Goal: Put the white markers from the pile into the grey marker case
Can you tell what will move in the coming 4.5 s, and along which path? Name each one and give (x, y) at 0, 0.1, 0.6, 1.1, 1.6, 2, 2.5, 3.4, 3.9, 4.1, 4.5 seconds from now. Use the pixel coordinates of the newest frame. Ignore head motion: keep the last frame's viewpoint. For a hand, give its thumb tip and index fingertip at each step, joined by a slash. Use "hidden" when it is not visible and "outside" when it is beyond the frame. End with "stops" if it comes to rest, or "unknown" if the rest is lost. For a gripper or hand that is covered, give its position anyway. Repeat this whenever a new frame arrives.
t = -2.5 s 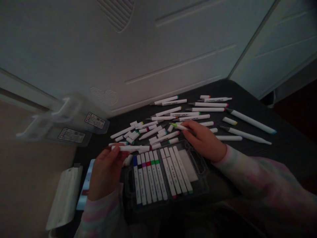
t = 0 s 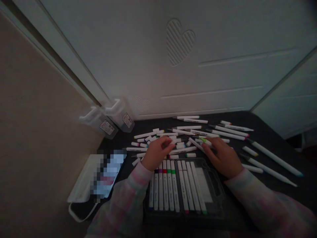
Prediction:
white marker with lime green tip: (208, 142) (208, 143) (194, 154) (194, 155) (199, 150) (206, 147) (203, 149) (213, 146) (204, 151) (201, 149) (192, 154)
white marker with reddish-brown tip: (197, 145) (197, 144) (193, 141) (193, 142) (193, 141) (194, 141) (195, 142) (205, 133) (200, 131) (198, 130) (198, 141)
white marker cap: (173, 143) (173, 144) (175, 152) (177, 154) (176, 153) (175, 152) (173, 149) stops
left hand: (173, 146)/(173, 145) (176, 147)/(175, 148) (176, 154)/(178, 150) (178, 158)/(177, 151) (178, 158)/(176, 151) (177, 156)/(176, 149) (175, 152)/(172, 146) (176, 152)/(174, 147) (175, 149)/(174, 146) (174, 148)/(173, 145) (175, 149)/(170, 144)
right hand: (203, 146)/(203, 141) (203, 145)/(202, 140) (192, 158)/(189, 151) (192, 158)/(190, 152) (195, 152)/(193, 149) (200, 146)/(200, 143) (203, 149)/(202, 145) (202, 145)/(197, 146) (201, 141)/(196, 151) (197, 147)/(191, 152) (191, 157)/(184, 153)

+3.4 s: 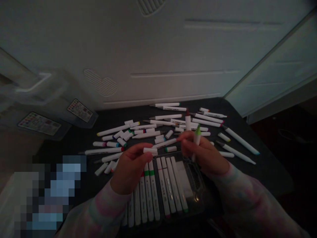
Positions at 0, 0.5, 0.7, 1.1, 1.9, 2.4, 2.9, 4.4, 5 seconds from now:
white marker with lime green tip: (197, 141) (188, 149) (184, 147) (173, 152) (171, 156) (180, 175) (185, 172) (188, 150) (187, 155)
white marker with reddish-brown tip: (188, 126) (182, 124) (180, 123) (180, 136) (177, 139) (166, 153) (165, 158) (172, 157) (171, 158)
white marker cap: (151, 151) (150, 151) (149, 148) (151, 150) (152, 151) (139, 142) (143, 145) (157, 157) (156, 159)
left hand: (153, 153)/(150, 146) (151, 150)/(151, 145) (151, 149)/(149, 143) (151, 150)/(145, 142) (152, 152)/(147, 147) (139, 143)/(133, 138) (144, 146)/(138, 141) (152, 159)/(150, 156) (151, 160)/(149, 157)
right hand: (184, 141)/(179, 142) (184, 137)/(178, 149) (180, 146)/(172, 150) (172, 156)/(163, 152) (169, 162)/(164, 156) (175, 183)/(180, 184) (177, 188)/(186, 188) (175, 161)/(175, 161) (175, 162)/(171, 160)

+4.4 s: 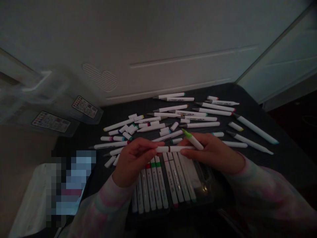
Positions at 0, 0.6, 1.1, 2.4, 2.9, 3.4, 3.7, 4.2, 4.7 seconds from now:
white marker with lime green tip: (195, 141) (194, 146) (191, 152) (185, 174) (186, 171) (186, 164) (185, 172) (187, 162) (189, 147)
white marker with reddish-brown tip: (178, 149) (177, 150) (174, 155) (167, 163) (167, 165) (169, 166) (167, 165) (167, 159) (174, 148)
white marker cap: (162, 149) (161, 151) (156, 156) (154, 163) (154, 167) (155, 167) (154, 166) (152, 162) (148, 145)
left hand: (156, 151)/(155, 148) (156, 152)/(153, 150) (152, 152)/(152, 154) (156, 143)/(156, 158) (159, 142)/(156, 160) (157, 144)/(155, 161) (155, 142)/(154, 159) (142, 132)/(155, 155) (150, 143)/(147, 142)
right hand: (181, 153)/(181, 153) (181, 154)/(177, 151) (176, 160)/(175, 157) (180, 168)/(167, 163) (177, 170)/(169, 166) (173, 171)/(180, 173) (177, 170)/(167, 165) (174, 167)/(169, 162) (176, 155)/(171, 147)

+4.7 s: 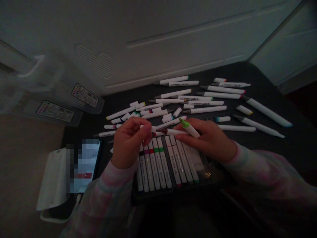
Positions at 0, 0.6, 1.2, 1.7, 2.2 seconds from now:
white marker with lime green tip: (192, 130) (199, 107) (249, 118) (226, 117) (207, 126)
white marker with reddish-brown tip: (176, 132) (191, 103) (240, 113) (220, 111) hidden
white marker cap: (149, 129) (137, 121) (137, 122) (141, 123) (141, 125)
left hand: (150, 126)/(148, 126) (135, 117)/(134, 119) (137, 119)/(134, 121) (141, 121)/(137, 122) (140, 120)/(137, 121)
right hand: (178, 138)/(173, 131) (191, 111)/(190, 110) (233, 118)/(229, 125) (217, 116)/(216, 122) (202, 128)/(203, 124)

